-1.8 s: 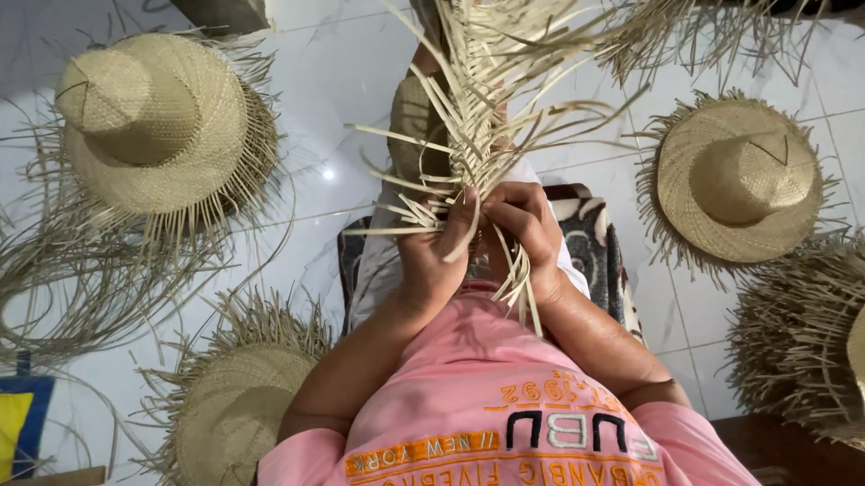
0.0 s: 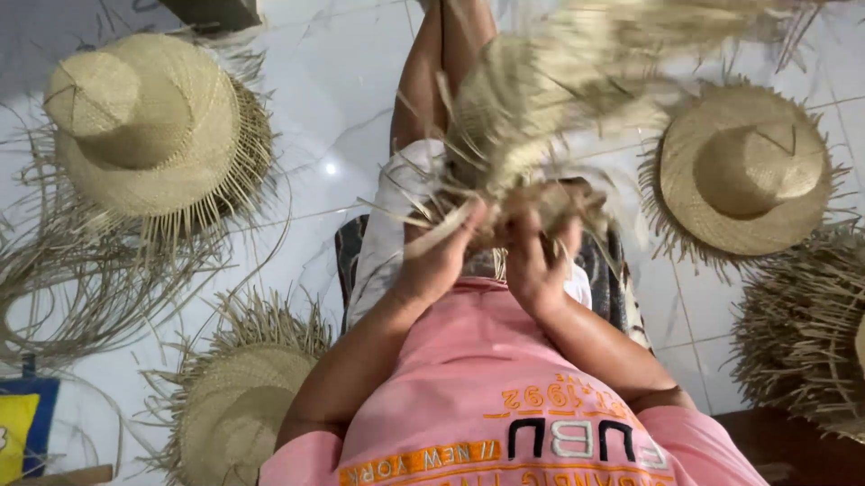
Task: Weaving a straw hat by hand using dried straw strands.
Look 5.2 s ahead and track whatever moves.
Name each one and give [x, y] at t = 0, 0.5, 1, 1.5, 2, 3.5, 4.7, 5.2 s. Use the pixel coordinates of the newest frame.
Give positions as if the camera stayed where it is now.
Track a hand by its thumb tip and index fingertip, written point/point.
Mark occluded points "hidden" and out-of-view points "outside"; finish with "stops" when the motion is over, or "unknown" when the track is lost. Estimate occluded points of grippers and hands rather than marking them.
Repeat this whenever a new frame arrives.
partly woven straw hat with long loose strands: [520, 115] [462, 124] [444, 132] [438, 125] [453, 122] [463, 114] stops
left hand: [473, 208]/[482, 204] [454, 172]/[453, 160] [435, 184]/[439, 179] [439, 177]/[442, 177] [473, 191]/[464, 174] [471, 182]/[477, 189] [458, 166]/[474, 175] [456, 181]/[465, 178]
right hand: [524, 214]/[528, 190] [508, 170]/[512, 158] [477, 183]/[481, 178] [464, 199]/[471, 188] [479, 190]/[488, 193] [498, 181]/[498, 198] [482, 214]/[485, 202] [502, 185]/[507, 179]

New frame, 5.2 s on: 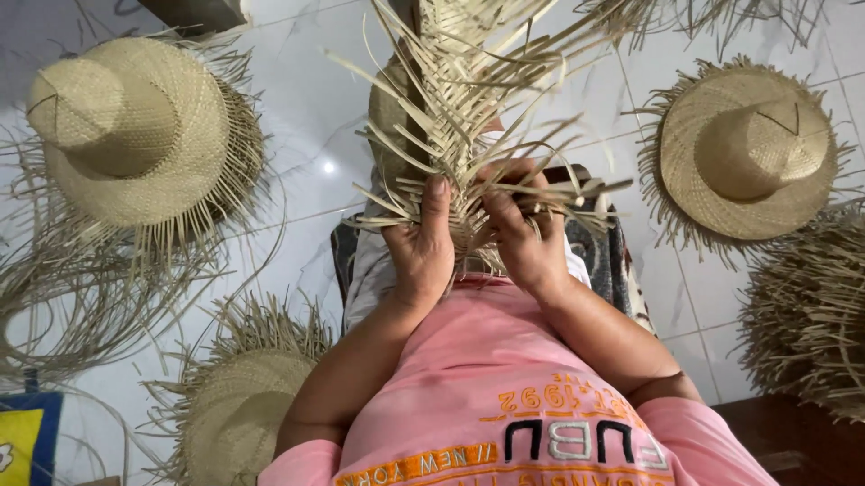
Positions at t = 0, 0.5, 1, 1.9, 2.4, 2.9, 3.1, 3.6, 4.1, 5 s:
left hand: [441, 192]/[451, 187] [418, 193]/[442, 198] [491, 217]/[431, 181] [446, 188]/[447, 176] [453, 190]/[444, 176] [451, 190]/[448, 179] [453, 193]/[452, 181] [473, 199]/[458, 184] [435, 176]/[446, 194] [439, 188]/[440, 170]
right hand: [490, 192]/[495, 186] [474, 204]/[474, 198] [487, 189]/[490, 188] [470, 226]/[467, 204] [488, 194]/[493, 187] [464, 214]/[467, 197] [474, 207]/[479, 197] [492, 188]/[502, 185] [466, 219]/[467, 213] [486, 186]/[482, 183]

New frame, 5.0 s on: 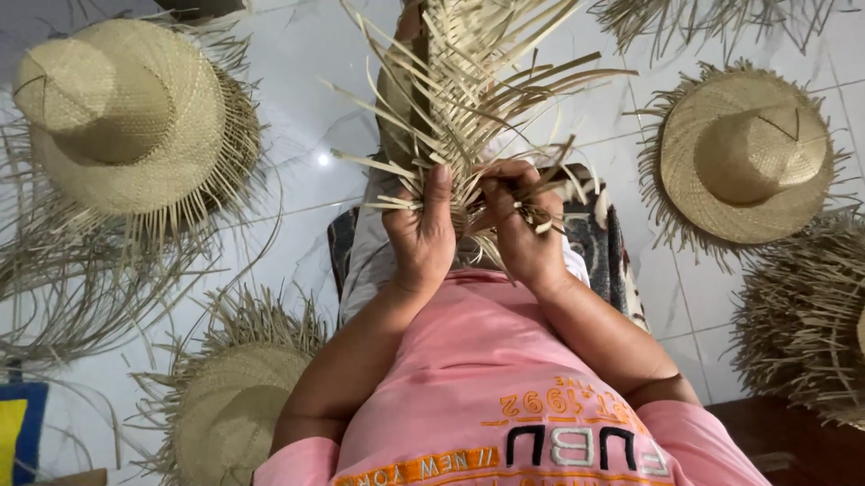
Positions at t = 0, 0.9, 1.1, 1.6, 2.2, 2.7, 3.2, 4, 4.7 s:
partly woven straw hat with long loose strands: [449, 108] [453, 106] [453, 107] [453, 110] [452, 111] [457, 108] [474, 105] [454, 106] [458, 108]
left hand: [443, 181]/[444, 163] [453, 182]/[462, 183] [458, 181]/[464, 175] [447, 176]/[457, 182] [465, 190]/[468, 180] [488, 206]/[473, 194] [528, 242]/[549, 215] [495, 200]/[427, 153] [481, 239]/[448, 165]
right hand: [491, 180]/[486, 178] [473, 197]/[481, 189] [483, 185]/[490, 183] [479, 202]/[477, 192] [496, 179]/[504, 175] [495, 195]/[489, 183] [518, 173]/[516, 168] [484, 198]/[483, 194] [489, 193]/[492, 189]

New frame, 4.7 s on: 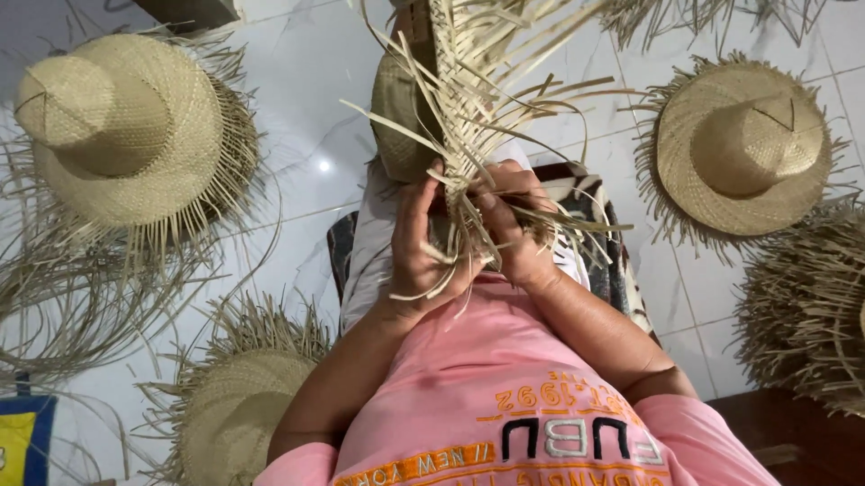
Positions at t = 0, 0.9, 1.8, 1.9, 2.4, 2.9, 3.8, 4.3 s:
left hand: [473, 240]/[438, 167] [466, 190]/[464, 180] [432, 168]/[441, 184] [431, 170]/[442, 183] [439, 178]/[442, 173] [440, 178]/[445, 185] [453, 179]/[468, 202] [451, 185]/[461, 210]
right hand: [479, 194]/[483, 190] [487, 189]/[491, 180] [460, 206]/[460, 202] [450, 220]/[461, 207] [463, 207]/[467, 193] [471, 203]/[470, 197] [470, 205]/[480, 205] [489, 194]/[487, 196]

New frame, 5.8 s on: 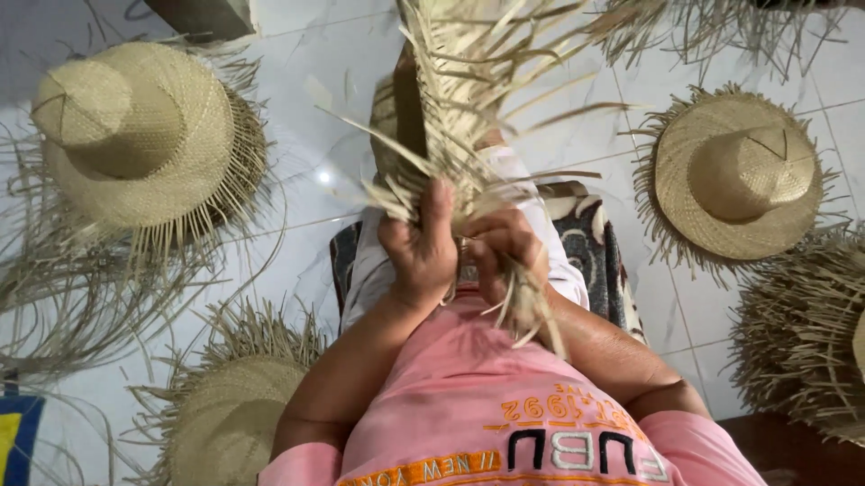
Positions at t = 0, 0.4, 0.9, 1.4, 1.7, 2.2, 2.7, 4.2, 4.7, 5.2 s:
left hand: [455, 190]/[447, 178] [448, 172]/[460, 200] [444, 174]/[458, 197] [451, 175]/[466, 194] [467, 183]/[474, 187] [450, 182]/[459, 181] [462, 190]/[471, 192] [472, 197]/[481, 204] [469, 199]/[472, 198] [471, 201]/[482, 207]
right hand: [473, 232]/[476, 239] [476, 202]/[484, 203] [463, 214]/[474, 204] [477, 214]/[483, 207] [486, 209]/[495, 211] [490, 204]/[492, 200] [477, 212]/[488, 207] [498, 196]/[503, 214] [508, 200]/[503, 194] [493, 202]/[500, 211]

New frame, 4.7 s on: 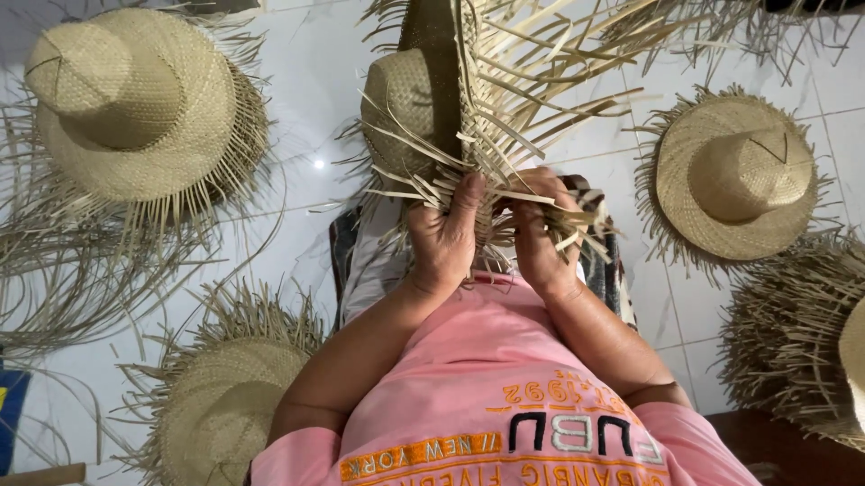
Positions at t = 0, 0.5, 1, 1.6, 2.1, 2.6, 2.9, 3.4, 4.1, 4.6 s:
left hand: [479, 191]/[481, 190] [481, 193]/[491, 199] [497, 198]/[495, 192] [474, 158]/[479, 186] [470, 161]/[472, 164] [480, 170]/[484, 169] [476, 172]/[477, 169] [478, 175]/[478, 178] [470, 168]/[470, 179] [467, 169]/[466, 179]
right hand: [516, 194]/[511, 188] [502, 195]/[509, 203] [509, 194]/[521, 203] [502, 200]/[506, 204] [483, 212]/[490, 205] [497, 203]/[505, 201] [501, 189]/[513, 180] [497, 204]/[499, 192] [479, 219]/[486, 205] [487, 216]/[499, 203]

